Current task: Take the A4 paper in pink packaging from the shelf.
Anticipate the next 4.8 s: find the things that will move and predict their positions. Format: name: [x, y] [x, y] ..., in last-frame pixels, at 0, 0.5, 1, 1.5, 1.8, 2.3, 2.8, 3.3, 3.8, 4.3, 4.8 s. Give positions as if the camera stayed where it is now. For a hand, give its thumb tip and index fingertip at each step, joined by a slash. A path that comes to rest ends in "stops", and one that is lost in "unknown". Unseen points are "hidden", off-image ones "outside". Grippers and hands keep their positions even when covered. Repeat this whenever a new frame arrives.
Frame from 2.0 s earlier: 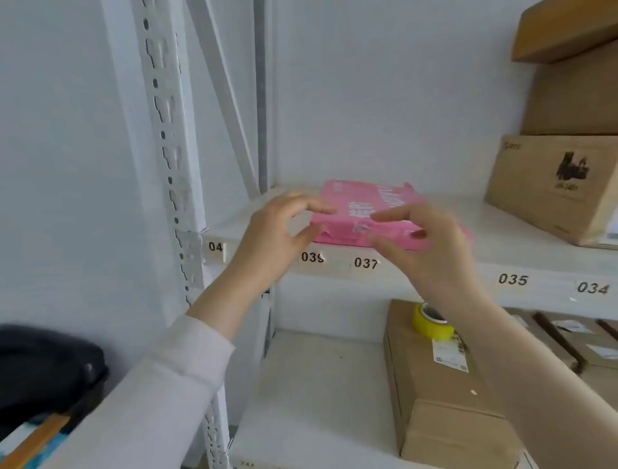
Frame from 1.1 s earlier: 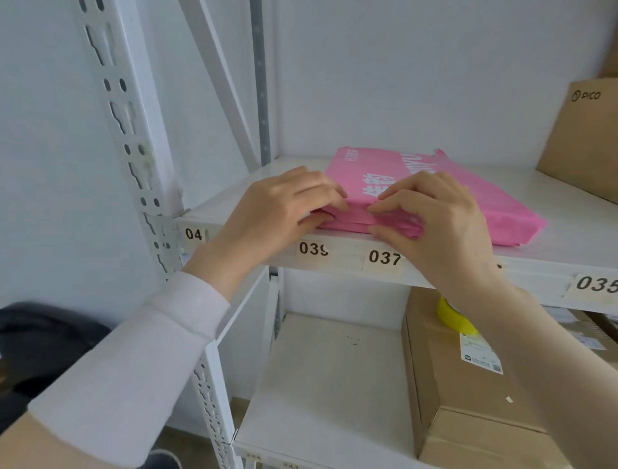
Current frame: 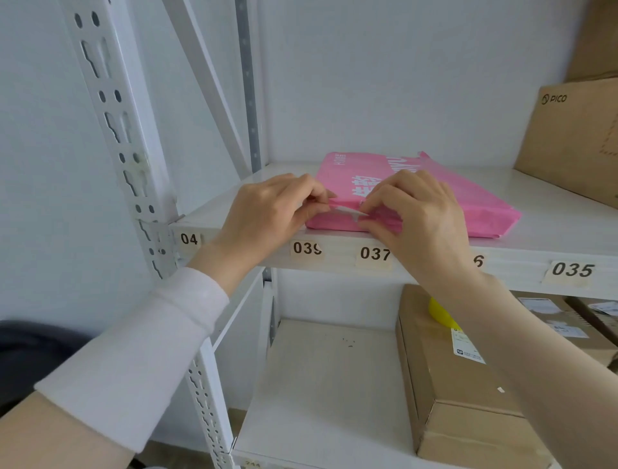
pink A4 paper package: [398, 191] [399, 190] [396, 188] [396, 190] [399, 189] [397, 187] [430, 189] [419, 192] [413, 191] [415, 192] [423, 193]
left hand: [331, 191]/[315, 197] [342, 202]/[341, 196] [361, 209]/[357, 199] [363, 188]/[355, 194] [363, 183]/[350, 188] [433, 205]/[423, 196] [428, 205]/[426, 196] [464, 227]/[467, 214] [474, 223]/[455, 219] [475, 229]/[458, 225] [491, 232]/[466, 232]
right hand: [359, 215]/[368, 209] [359, 208]/[367, 201] [396, 204]/[400, 200] [396, 180]/[400, 176] [401, 206]/[410, 189] [465, 204]/[465, 196] [494, 211]/[489, 211] [503, 214]/[509, 215] [515, 206]/[515, 212] [523, 213]/[522, 215] [499, 211]/[512, 216]

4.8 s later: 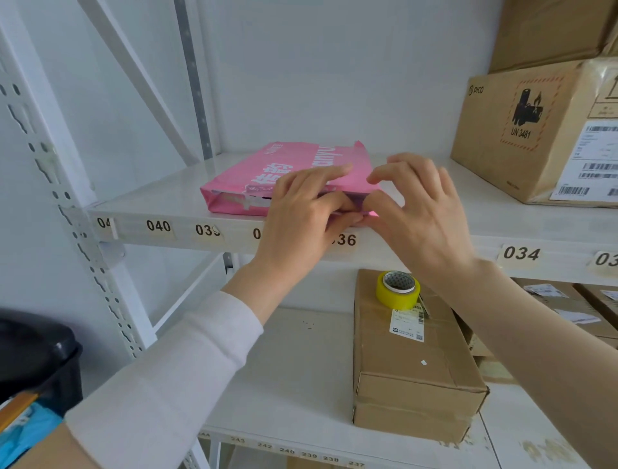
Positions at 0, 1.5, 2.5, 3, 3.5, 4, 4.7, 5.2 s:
pink A4 paper package: [297, 178] [312, 178] [311, 178] [307, 175] stops
stack of white A4 sheets: hidden hidden hidden hidden hidden hidden [287, 190] [277, 207]
left hand: [358, 213]/[345, 214] [217, 198]/[205, 187] [227, 213]/[219, 222] [250, 200]/[260, 194] [254, 186]/[250, 186] [255, 180]/[251, 183] [247, 178]/[248, 185] [244, 199]/[233, 205]
right hand: [366, 194]/[376, 199] [258, 214]/[275, 222] [327, 221]/[339, 196] [345, 215]/[334, 210] [348, 192]/[343, 192] [335, 175]/[337, 186] [333, 174]/[338, 186] [318, 200]/[330, 209]

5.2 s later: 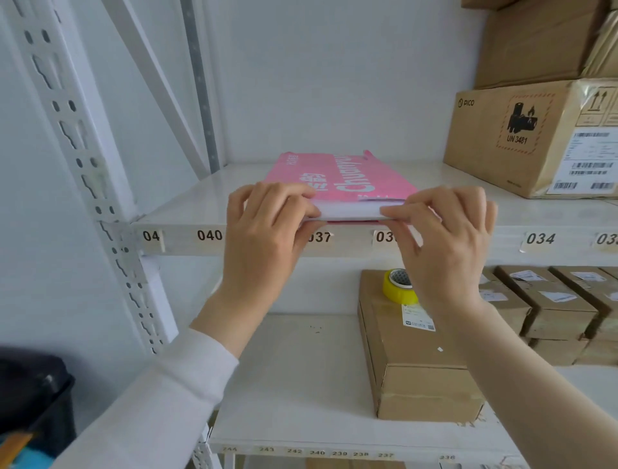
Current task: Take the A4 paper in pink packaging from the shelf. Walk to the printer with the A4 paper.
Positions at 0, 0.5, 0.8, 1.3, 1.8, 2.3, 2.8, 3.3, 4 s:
stack of white A4 sheets: [348, 210] [349, 221] [346, 227] [356, 264] [350, 287] [365, 422] outside hidden hidden
left hand: [318, 204]/[304, 210] [292, 216]/[313, 236] [314, 232]/[320, 230] [282, 239]/[304, 247] [290, 299]/[300, 294] [285, 443]/[306, 438] outside unknown
right hand: [388, 201]/[393, 209] [404, 204]/[385, 223] [385, 238]/[376, 232] [404, 298]/[398, 294] [427, 273]/[408, 282] [461, 464]/[443, 452] outside unknown

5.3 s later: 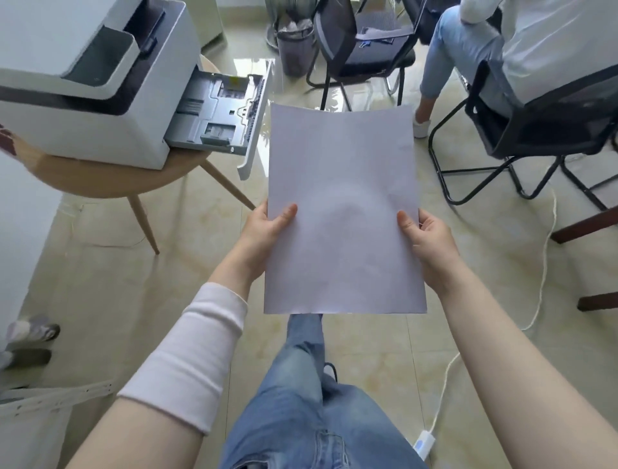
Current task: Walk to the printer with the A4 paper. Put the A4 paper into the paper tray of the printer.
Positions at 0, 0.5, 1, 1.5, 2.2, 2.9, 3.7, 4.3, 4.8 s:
stack of white A4 sheets: [344, 209] [331, 72] [350, 23] outside outside [271, 61] [237, 102] [228, 104] [217, 108]
left hand: [299, 205]/[295, 195] [298, 82]/[294, 74] [321, 32]/[319, 22] outside outside [265, 72]/[257, 82] [231, 115]/[231, 124] [233, 125]/[233, 131] [216, 127]/[219, 132]
right hand: [396, 211]/[388, 207] [374, 73]/[368, 72] [383, 19]/[378, 18] outside outside [276, 37]/[274, 43] [244, 82]/[244, 87] [251, 85]/[253, 91] [230, 87]/[232, 93]

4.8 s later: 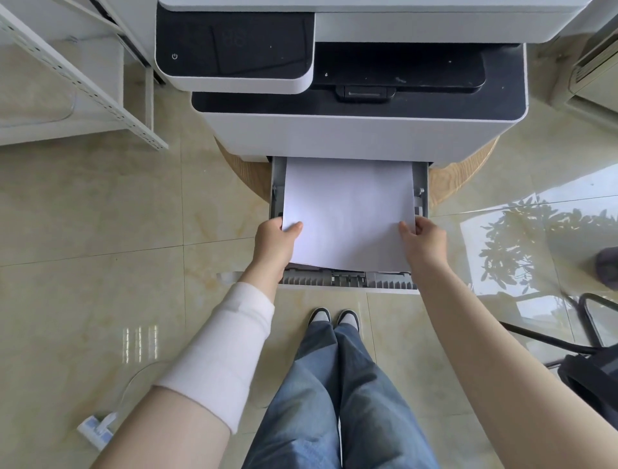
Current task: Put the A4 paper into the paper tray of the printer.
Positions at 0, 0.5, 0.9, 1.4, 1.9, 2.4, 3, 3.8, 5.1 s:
left hand: [302, 222]/[299, 227] [300, 229]/[284, 220] [297, 246]/[284, 223] [344, 294]/[340, 278] [332, 273]/[320, 253] [307, 255]/[303, 243] [308, 238]/[266, 215] [269, 225]/[273, 212] [306, 257]/[272, 222]
right hand: [401, 223]/[396, 227] [403, 228]/[400, 225] [394, 249]/[415, 227] [356, 283]/[359, 274] [356, 284]/[358, 277] [392, 260]/[393, 252] [393, 244]/[425, 239] [425, 230]/[420, 223] [397, 266]/[432, 238]

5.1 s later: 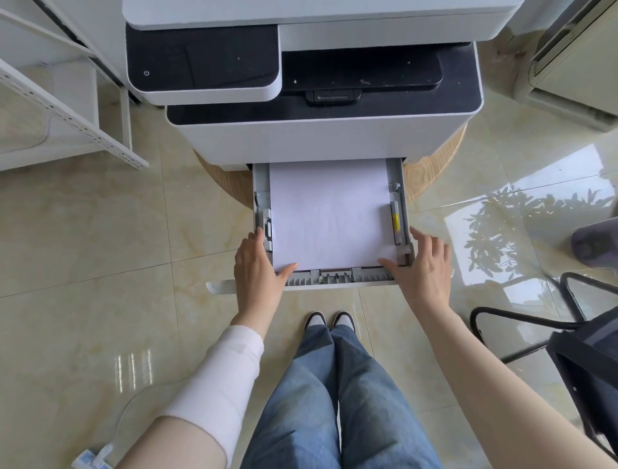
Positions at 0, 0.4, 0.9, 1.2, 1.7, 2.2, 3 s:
printer paper tray: [332, 224] [334, 225] [331, 222] [330, 208] [328, 185] [327, 179] [323, 167]
left hand: [293, 259]/[256, 228] [280, 294]/[255, 266] [275, 273]/[249, 255] [276, 235]/[229, 206] [266, 191]/[201, 151] [264, 187]/[205, 133] [254, 162]/[203, 138]
right hand: [382, 259]/[413, 230] [388, 284]/[419, 256] [387, 271]/[460, 243] [385, 231]/[460, 208] [382, 183]/[448, 153] [388, 178]/[427, 140] [388, 157]/[430, 146]

